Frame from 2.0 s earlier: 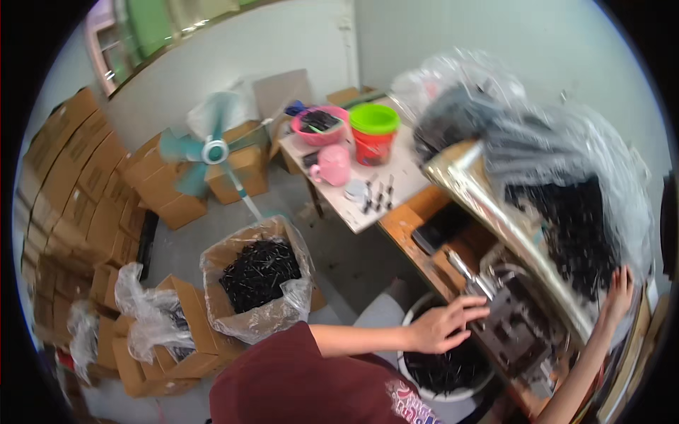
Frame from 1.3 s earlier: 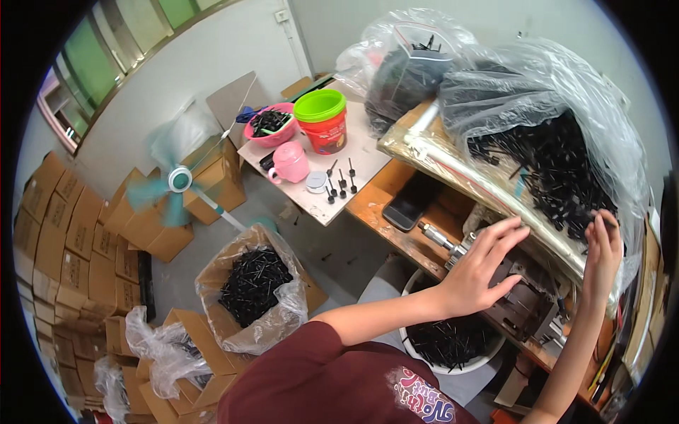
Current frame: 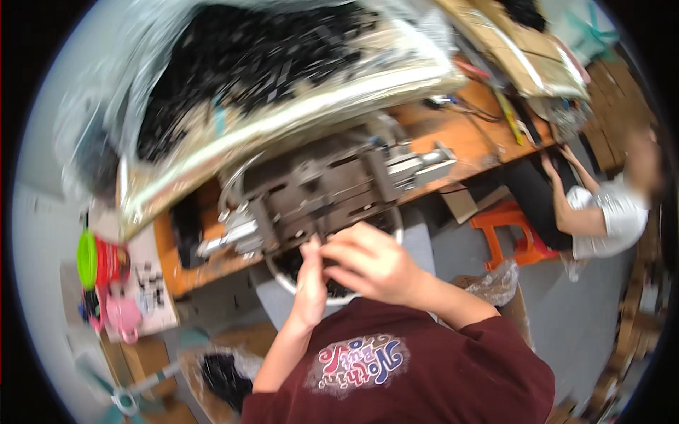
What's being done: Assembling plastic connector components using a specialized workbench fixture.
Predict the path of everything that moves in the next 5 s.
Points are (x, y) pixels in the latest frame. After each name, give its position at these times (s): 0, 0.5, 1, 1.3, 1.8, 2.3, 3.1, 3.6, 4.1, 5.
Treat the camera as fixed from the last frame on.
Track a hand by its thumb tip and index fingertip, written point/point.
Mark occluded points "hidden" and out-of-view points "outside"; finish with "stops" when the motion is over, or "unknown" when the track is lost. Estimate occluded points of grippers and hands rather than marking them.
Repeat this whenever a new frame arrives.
bunch of black plastic stems: (319, 235) (326, 233) (340, 216) (341, 214) (338, 212) (328, 226) (316, 215) (287, 231) (264, 234) (296, 243)
black plastic stem with cap: hidden hidden hidden hidden hidden hidden hidden (327, 208) (322, 194) hidden
left hand: (307, 248)/(333, 228) (320, 236)/(329, 238) (339, 230)/(347, 227) (342, 228)/(347, 234) (340, 228)/(342, 227) (328, 245)/(330, 236) (322, 236)/(323, 230) (290, 247)/(299, 246) (274, 244)/(288, 234) (301, 244)/(315, 230)
right hand: (334, 272)/(330, 251) (343, 270)/(338, 251) (357, 255)/(350, 243) (359, 253)/(352, 240) (361, 249)/(354, 237) (363, 255)/(356, 243) (363, 237)/(358, 223) (344, 248)/(337, 236) (349, 236)/(339, 226) (343, 253)/(338, 238)

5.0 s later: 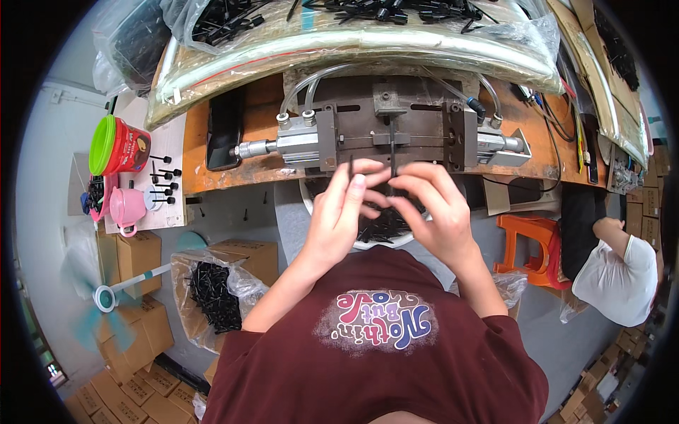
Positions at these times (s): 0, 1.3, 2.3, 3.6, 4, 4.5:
left hand: (359, 174)/(375, 165) (390, 191)/(392, 175) (406, 189)/(400, 176) (392, 231)/(397, 222) (406, 230)/(406, 202) (397, 205)/(406, 178)
right hand: (398, 199)/(400, 182) (431, 46)/(437, 37) outside unknown

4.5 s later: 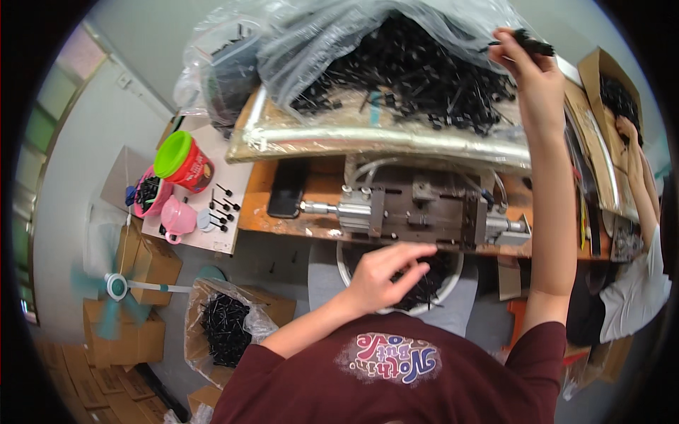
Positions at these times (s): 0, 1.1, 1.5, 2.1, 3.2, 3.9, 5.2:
bunch of black plastic stems: (525, 43) (483, 236) (441, 255) (470, 249) (461, 240) (482, 243) (477, 249)
right hand: (505, 42)/(498, 34) (473, 234)/(472, 215) (448, 248)/(444, 221) (461, 245)/(457, 220) (454, 235)/(452, 220) (463, 238)/(469, 225) (454, 265)/(468, 235)

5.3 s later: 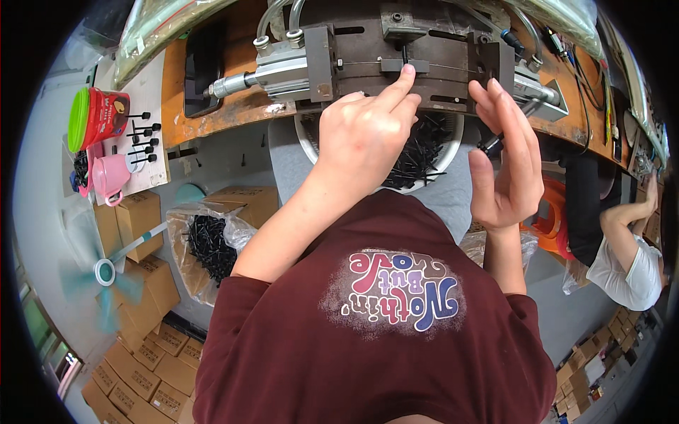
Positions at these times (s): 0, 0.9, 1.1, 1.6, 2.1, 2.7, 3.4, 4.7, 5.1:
black plastic stem with cap: hidden (406, 59) (405, 61) (407, 94) (401, 160) (395, 169) (424, 162) (433, 138) (404, 64)
left hand: (409, 120)/(411, 101) (350, 187)/(355, 174) (352, 176)/(357, 156) (373, 159)/(374, 155) (356, 169)/(368, 158) (369, 204)/(377, 187) (384, 234)/(394, 209) (395, 206)/(406, 184) (403, 127)/(406, 106)
right hand: (468, 139)/(496, 97) (414, 122)/(411, 106) (422, 122)/(418, 109) (414, 139)/(414, 123) (403, 191)/(403, 179) (421, 144)/(404, 145) (448, 132)/(426, 136) (432, 146)/(417, 146) (442, 164)/(437, 155)

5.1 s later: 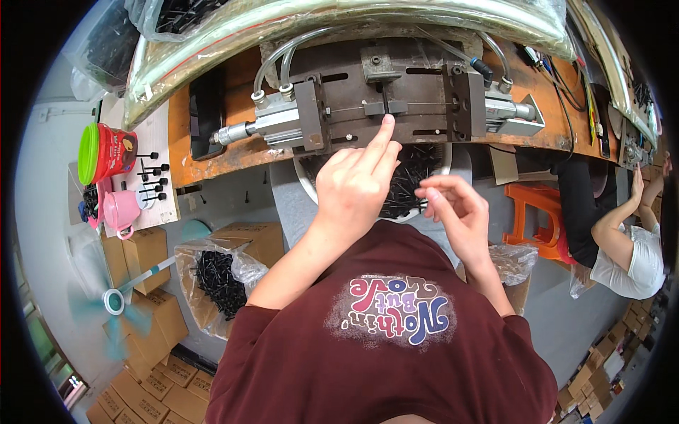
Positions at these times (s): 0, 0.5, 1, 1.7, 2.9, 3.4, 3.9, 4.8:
left hand: (390, 163)/(391, 144) (395, 167)/(395, 144) (306, 188)/(295, 180) (287, 184)/(276, 168) (291, 179)/(286, 165) (299, 185)/(283, 165) (324, 207)/(300, 182) (333, 229)/(315, 210)
right hand: (429, 193)/(423, 184) (431, 213)/(440, 191) (402, 190)/(409, 173) (440, 147)/(442, 146) (434, 178)/(438, 190) (433, 191)/(447, 195) outside outside

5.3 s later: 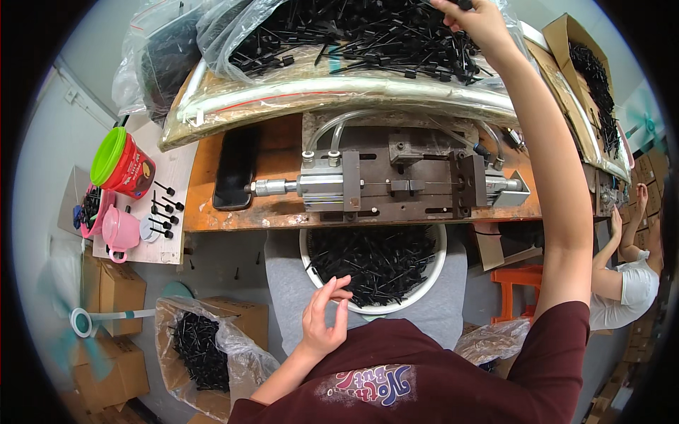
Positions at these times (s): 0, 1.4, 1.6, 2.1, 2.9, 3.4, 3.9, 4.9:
bunch of black plastic stems: (458, 5) (507, 219) (501, 233) (457, 248) (497, 225) (477, 231) (496, 230) (481, 256)
black plastic stem with cap: hidden (408, 182) (408, 179) (409, 196) hidden hidden hidden hidden
black plastic stem with cap: hidden hidden hidden hidden (408, 178) (409, 194) hidden hidden
left hand: (342, 301)/(332, 278) (406, 236)/(407, 220) (407, 232)/(409, 216) (442, 274)/(446, 242) (407, 232)/(409, 215) (441, 276)/(454, 242) (406, 239)/(412, 221) (408, 249)/(411, 232)
right hand: (434, 4)/(443, 10) (478, 211)/(487, 200) (469, 220)/(483, 210) (449, 245)/(452, 220) (500, 217)/(493, 213) (484, 217)/(473, 223) (491, 227)/(492, 205) (436, 262)/(470, 212)

